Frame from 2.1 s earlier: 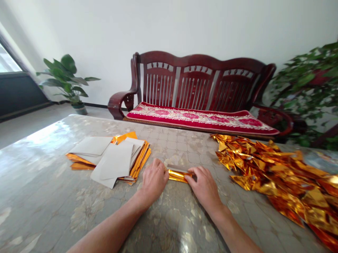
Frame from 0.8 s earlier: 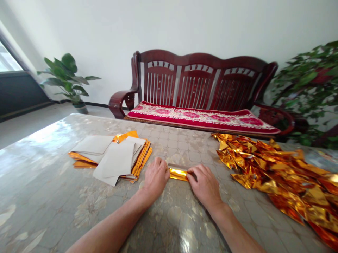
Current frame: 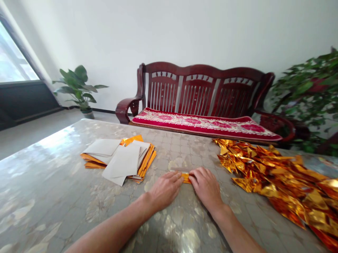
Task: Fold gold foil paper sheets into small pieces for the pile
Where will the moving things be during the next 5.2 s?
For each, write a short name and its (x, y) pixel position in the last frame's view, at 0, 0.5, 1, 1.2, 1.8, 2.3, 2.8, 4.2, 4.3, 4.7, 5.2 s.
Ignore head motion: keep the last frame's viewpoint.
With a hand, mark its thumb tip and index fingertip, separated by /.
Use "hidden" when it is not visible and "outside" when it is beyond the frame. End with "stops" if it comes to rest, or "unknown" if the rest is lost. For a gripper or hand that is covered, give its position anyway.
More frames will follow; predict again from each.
gold foil paper sheet: (185, 178) (183, 176) (181, 178) (181, 178) (186, 175) (184, 173) (183, 172) (179, 170) stops
left hand: (180, 186)/(187, 179) (186, 197)/(189, 178) (185, 201)/(186, 178) (184, 200)/(185, 179) (188, 202)/(187, 182) (172, 182)/(181, 172) (175, 179)/(180, 167) (166, 176)/(175, 175) stops
right hand: (192, 175)/(191, 175) (183, 187)/(179, 176) (182, 193)/(182, 175) (184, 194)/(183, 175) (193, 185)/(189, 172) (187, 178)/(187, 181) (188, 176)/(189, 181) (181, 174)/(183, 177) stops

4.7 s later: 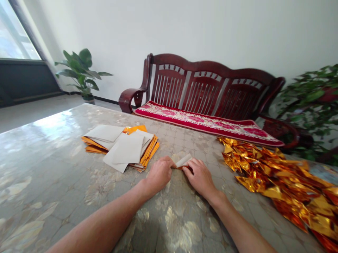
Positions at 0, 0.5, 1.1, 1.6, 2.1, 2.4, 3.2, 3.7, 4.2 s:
left hand: (168, 168)/(176, 168) (167, 167)/(176, 168) (167, 166)/(176, 168) (167, 166)/(175, 167) (168, 167)/(175, 167) (170, 168)/(179, 165) (169, 167)/(176, 164) (169, 167)/(175, 168) (176, 166)/(175, 169)

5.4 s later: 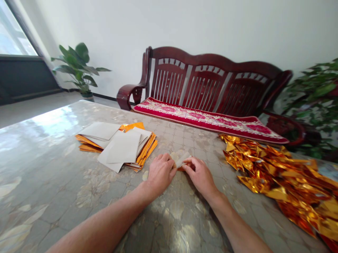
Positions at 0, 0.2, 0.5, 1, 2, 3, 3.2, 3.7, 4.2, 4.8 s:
gold foil paper sheet: (182, 163) (182, 163) (182, 163) (181, 164) (181, 163) (182, 164) (182, 164) (183, 165) (184, 166) (189, 169)
left hand: (175, 166)/(174, 169) (175, 167)/(174, 169) (175, 167)/(174, 170) (175, 167)/(175, 168) (175, 168)/(173, 169) (176, 178)/(177, 177) (176, 178)/(177, 177) (178, 179)/(179, 179) (184, 184)/(184, 187) (187, 183)/(188, 177)
right hand: (184, 164)/(183, 164) (184, 165)/(184, 168) (185, 163)/(185, 170) (185, 164)/(186, 169) (184, 166)/(185, 166) (186, 164)/(187, 162) (188, 162)/(187, 162) (187, 164)/(188, 165) (189, 168)/(188, 172) (195, 162)/(193, 162)

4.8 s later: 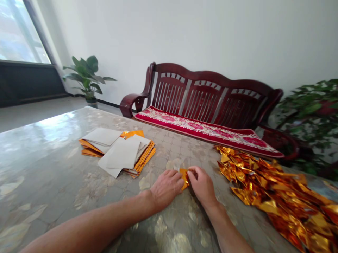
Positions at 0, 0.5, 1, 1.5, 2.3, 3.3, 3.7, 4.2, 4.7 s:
gold foil paper sheet: (184, 178) (182, 177) (184, 179) (182, 181) (182, 182) (182, 183) (183, 183) stops
right hand: (190, 171)/(188, 171) (186, 170)/(186, 169) (184, 173)/(183, 172) (184, 173)/(182, 173) (184, 173)/(178, 173) (186, 177)/(179, 179) (188, 179)/(178, 174) (191, 181)/(180, 180) (193, 179)/(183, 175)

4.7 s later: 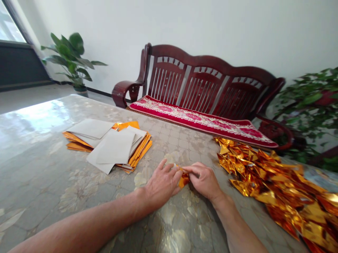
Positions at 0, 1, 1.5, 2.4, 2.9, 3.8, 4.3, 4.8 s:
gold foil paper sheet: (183, 179) (184, 178) (181, 174) (174, 170) (174, 170) (176, 173) (176, 175) (175, 177)
left hand: (181, 184)/(183, 173) (183, 184)/(187, 178) (177, 185)/(178, 183) (174, 185)/(178, 175) (174, 184)/(179, 173) (171, 172)/(171, 163) (172, 173)/(169, 168) (170, 170)/(169, 173)
right hand: (192, 173)/(182, 169) (192, 173)/(185, 175) (190, 175)/(183, 176) (190, 175)/(179, 172) (190, 174)/(179, 170) (184, 173)/(179, 164) stops

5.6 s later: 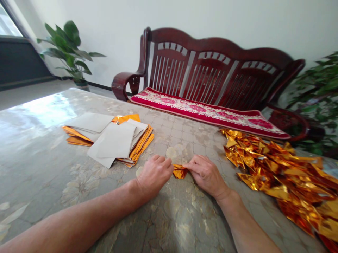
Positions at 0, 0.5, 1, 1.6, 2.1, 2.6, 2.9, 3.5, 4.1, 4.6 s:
gold foil paper sheet: (179, 171) (178, 171) (179, 172) (179, 173) (180, 165) (173, 165) (172, 167) (177, 168) (179, 169) (180, 170)
left hand: (168, 172)/(168, 173) (169, 180)/(170, 173) (175, 170)/(171, 165) (175, 170)/(173, 167) (181, 164)/(180, 165) (182, 154)/(179, 160) (184, 164)/(185, 163) (182, 151)/(186, 163) (189, 163)/(184, 166) (186, 165)/(185, 167)
right hand: (189, 167)/(182, 167) (186, 166)/(186, 170) (185, 168)/(189, 169) (185, 170)/(187, 171) (187, 166)/(190, 172) (182, 168)/(182, 169) (187, 160)/(187, 151) (189, 161)/(191, 166) (190, 159)/(188, 157) (190, 161)/(188, 162)

